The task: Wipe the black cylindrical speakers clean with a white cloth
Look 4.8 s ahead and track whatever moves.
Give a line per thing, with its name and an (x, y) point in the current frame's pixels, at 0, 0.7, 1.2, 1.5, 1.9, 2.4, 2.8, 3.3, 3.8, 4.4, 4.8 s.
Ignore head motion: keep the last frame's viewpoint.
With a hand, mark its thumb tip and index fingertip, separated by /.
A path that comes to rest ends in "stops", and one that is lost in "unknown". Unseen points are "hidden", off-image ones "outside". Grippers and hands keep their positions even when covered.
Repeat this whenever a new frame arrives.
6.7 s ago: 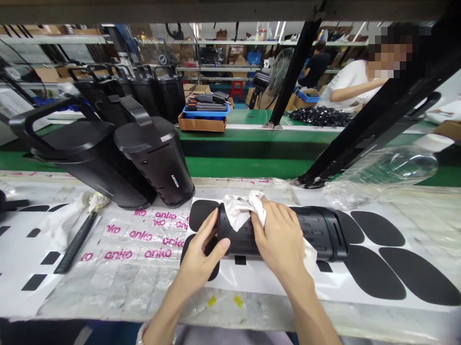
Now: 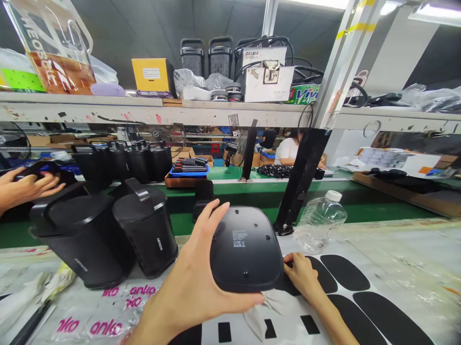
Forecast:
black cylindrical speaker: (246, 249) (248, 252) (246, 248) (246, 250) (242, 246) (242, 244) (257, 270) (257, 268) (260, 270) stops
black adhesive pad with square cutout: (287, 281) (290, 282) (288, 280) (290, 279) (290, 282) (386, 268) (396, 253) (321, 267) (286, 268) (275, 267) (274, 266)
left hand: (252, 290)/(224, 204) (255, 293)/(228, 206) (251, 288)/(224, 204) (253, 294)/(226, 207) (247, 285)/(219, 203) (246, 273)/(220, 208) (247, 309)/(237, 221) (256, 305)/(229, 214) (262, 308)/(232, 216) stops
right hand: (281, 260)/(284, 263) (282, 259)/(281, 254) (282, 263)/(287, 264) (284, 267)/(283, 252) (300, 279)/(290, 277) (384, 282)/(401, 267) (410, 269)/(444, 266) (331, 251)/(338, 246) (292, 251)/(299, 240) (284, 255)/(292, 244) (282, 261)/(289, 242)

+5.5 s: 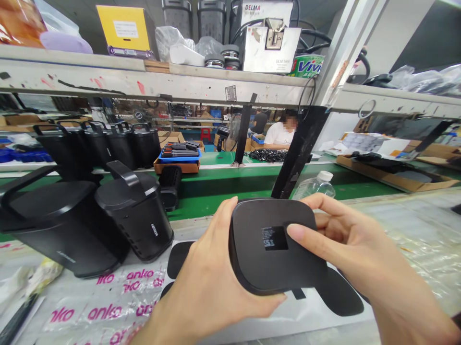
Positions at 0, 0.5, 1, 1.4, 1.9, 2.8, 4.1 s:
black cylindrical speaker: (265, 248) (267, 248) (265, 247) (267, 248) (264, 242) (227, 208) (233, 242)
white cloth: hidden hidden hidden hidden hidden (289, 230) (247, 273)
black adhesive pad with square cutout: (279, 244) (278, 244) (276, 242) (276, 244) (266, 239) (191, 195) hidden
left hand: (266, 283)/(235, 197) (266, 283)/(237, 200) (267, 282)/(240, 198) (271, 284)/(242, 201) (264, 276)/(233, 196) (205, 210)/(176, 186) (188, 228)/(196, 229)
right hand: (287, 240)/(292, 221) (284, 236)/(291, 222) (284, 224)/(288, 220) (281, 224)/(284, 221) (302, 194)/(320, 199) (287, 227)/(274, 222) (277, 232)/(273, 243)

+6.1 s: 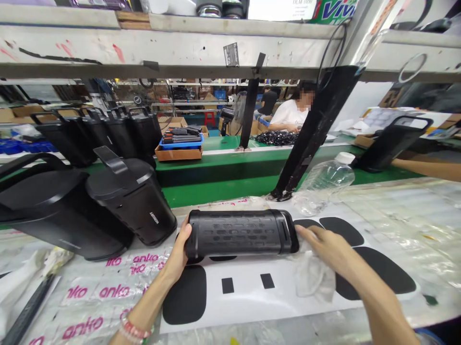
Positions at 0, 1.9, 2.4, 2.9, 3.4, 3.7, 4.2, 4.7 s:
black cylindrical speaker: (241, 235) hidden (230, 235) (254, 244) (251, 236) stops
white cloth: hidden (221, 238) (298, 273) (247, 252) (211, 253) (233, 297) (214, 278) (214, 278)

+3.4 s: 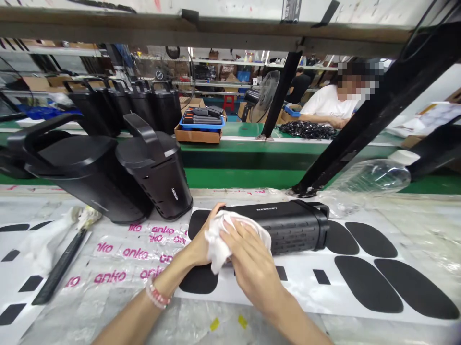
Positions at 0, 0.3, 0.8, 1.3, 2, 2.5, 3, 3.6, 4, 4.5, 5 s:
black cylindrical speaker: (274, 228) (271, 230) (273, 232) (273, 232) (273, 231) (273, 233) (274, 235) (277, 238) stops
white cloth: (232, 238) (253, 283) (233, 262) (234, 262) (234, 264) (233, 267) (241, 300) (213, 255) (285, 288) (236, 225) (300, 294)
left hand: (235, 255)/(225, 203) (235, 257)/(225, 204) (235, 267)/(227, 207) (233, 268)/(228, 208) (234, 268)/(229, 209) (232, 265)/(229, 210) (236, 275)/(234, 215) unknown
right hand: (243, 252)/(222, 238) (277, 292)/(255, 274) (246, 248)/(231, 239) (247, 254)/(232, 244) (246, 255)/(231, 246) (247, 256)/(232, 248) (250, 286)/(236, 278) (226, 241)/(228, 218) (301, 259)/(300, 268) (230, 234)/(226, 216) (330, 287)/(315, 289)

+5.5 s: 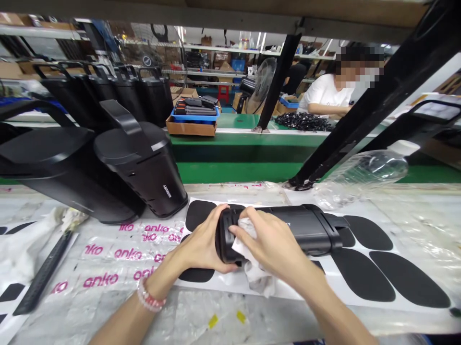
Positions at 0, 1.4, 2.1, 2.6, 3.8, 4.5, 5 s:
black cylindrical speaker: (279, 233) (274, 235) (275, 236) (273, 232) (267, 228) stops
white cloth: (252, 254) (256, 240) (257, 244) (254, 237) (244, 238) stops
left hand: (234, 268)/(229, 206) (235, 268)/(230, 206) (235, 269)/(230, 205) (234, 264)/(225, 201) (233, 240)/(224, 199) (233, 237)/(224, 198) (233, 236)/(223, 198)
right hand: (237, 224)/(241, 223) (233, 218)/(234, 216) (232, 218)/(232, 215) (233, 215)/(237, 211) (225, 215)/(227, 211) stops

